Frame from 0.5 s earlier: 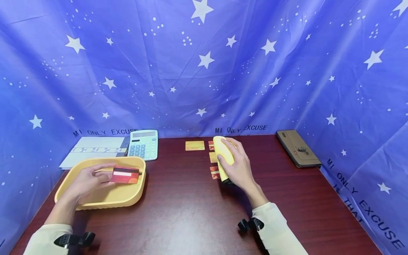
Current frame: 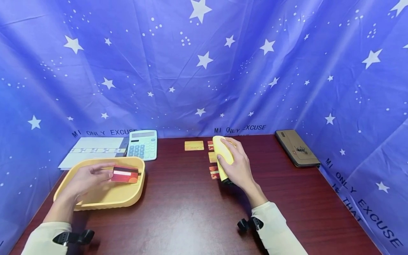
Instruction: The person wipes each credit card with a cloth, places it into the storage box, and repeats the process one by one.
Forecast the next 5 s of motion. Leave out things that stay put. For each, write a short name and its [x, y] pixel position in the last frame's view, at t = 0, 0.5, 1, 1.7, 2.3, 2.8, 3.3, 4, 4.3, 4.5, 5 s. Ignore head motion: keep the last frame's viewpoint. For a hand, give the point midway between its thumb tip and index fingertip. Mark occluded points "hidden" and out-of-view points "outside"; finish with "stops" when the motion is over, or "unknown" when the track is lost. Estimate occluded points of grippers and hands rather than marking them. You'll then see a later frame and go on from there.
folded yellow cleaning cloth: [222, 159] [224, 158] [225, 158] [231, 155] stops
red credit card: [124, 175] [128, 174] [128, 184] stops
gold credit card: [194, 145] [194, 145] [194, 145] [194, 145] [194, 145] [194, 145] [195, 146] [194, 145] [194, 144] [196, 142] [200, 139]
left hand: [115, 171] [117, 170] [125, 163] [172, 141] [190, 142] [190, 145] [191, 146] [190, 146] [190, 145] [191, 143] [194, 139]
right hand: [222, 148] [224, 148] [225, 148] [230, 146] stops

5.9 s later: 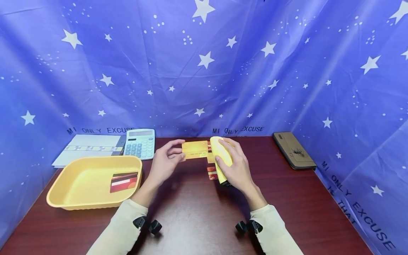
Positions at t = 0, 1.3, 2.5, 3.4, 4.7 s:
folded yellow cleaning cloth: [221, 160] [212, 164] [215, 163] [224, 159] [223, 159]
left hand: [187, 148] [195, 152] [194, 153] [190, 152] [183, 145]
right hand: [220, 150] [210, 156] [213, 153] [222, 149] [222, 150]

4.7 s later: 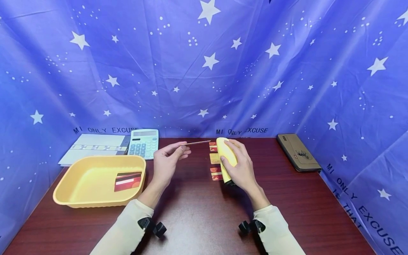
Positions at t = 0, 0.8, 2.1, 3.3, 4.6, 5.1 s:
folded yellow cleaning cloth: [226, 160] [225, 160] [222, 162] [215, 165] [222, 162] [229, 160]
gold credit card: [198, 142] [194, 144] [202, 153] stops
left hand: [187, 145] [186, 146] [193, 151] [200, 153] [199, 154] [194, 150]
right hand: [226, 151] [225, 151] [221, 152] [213, 157] [221, 152] [228, 150]

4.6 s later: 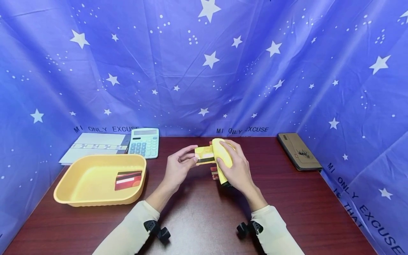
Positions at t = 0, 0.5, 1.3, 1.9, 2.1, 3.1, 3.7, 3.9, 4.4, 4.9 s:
folded yellow cleaning cloth: [222, 161] [229, 159] [229, 159] [229, 159] [229, 159] [229, 159] [228, 160] [228, 160] [229, 160] [238, 156]
gold credit card: [206, 154] [204, 152] [151, 144] [116, 161] [118, 163] [125, 172] [125, 172] [124, 172] [129, 179] [129, 179]
left hand: [199, 153] [195, 149] [139, 141] [103, 159] [104, 162] [116, 167] [116, 168] [114, 168] [116, 167] [149, 161]
right hand: [221, 151] [228, 149] [229, 149] [228, 149] [228, 149] [228, 150] [228, 150] [227, 150] [229, 150] [238, 146]

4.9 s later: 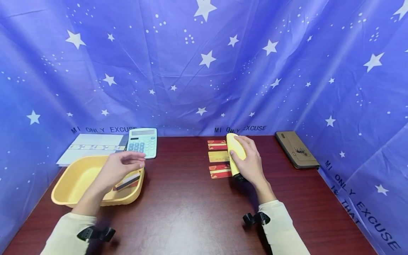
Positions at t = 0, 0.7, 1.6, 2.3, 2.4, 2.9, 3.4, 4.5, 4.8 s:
folded yellow cleaning cloth: [236, 154] [246, 153] [248, 154] [248, 154] [248, 154] [247, 154] [247, 155] [234, 156] [232, 157]
red credit card: [221, 171] [221, 171] [221, 171] [221, 170] [221, 170] [220, 170] [219, 168] [200, 151] [199, 150]
left hand: [147, 161] [201, 172] [216, 171] [216, 172] [217, 173] [216, 172] [213, 170] [195, 153] [193, 152]
right hand: [235, 145] [247, 142] [248, 143] [248, 143] [248, 143] [248, 144] [247, 144] [234, 146] [231, 146]

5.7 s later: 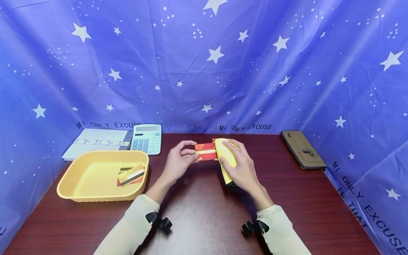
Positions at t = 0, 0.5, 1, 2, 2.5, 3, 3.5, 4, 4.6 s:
folded yellow cleaning cloth: [226, 161] [222, 164] [216, 166] [221, 164] [228, 161] [231, 160] stops
right hand: [225, 152] [220, 154] [213, 158] [219, 154] [226, 151] [230, 149] stops

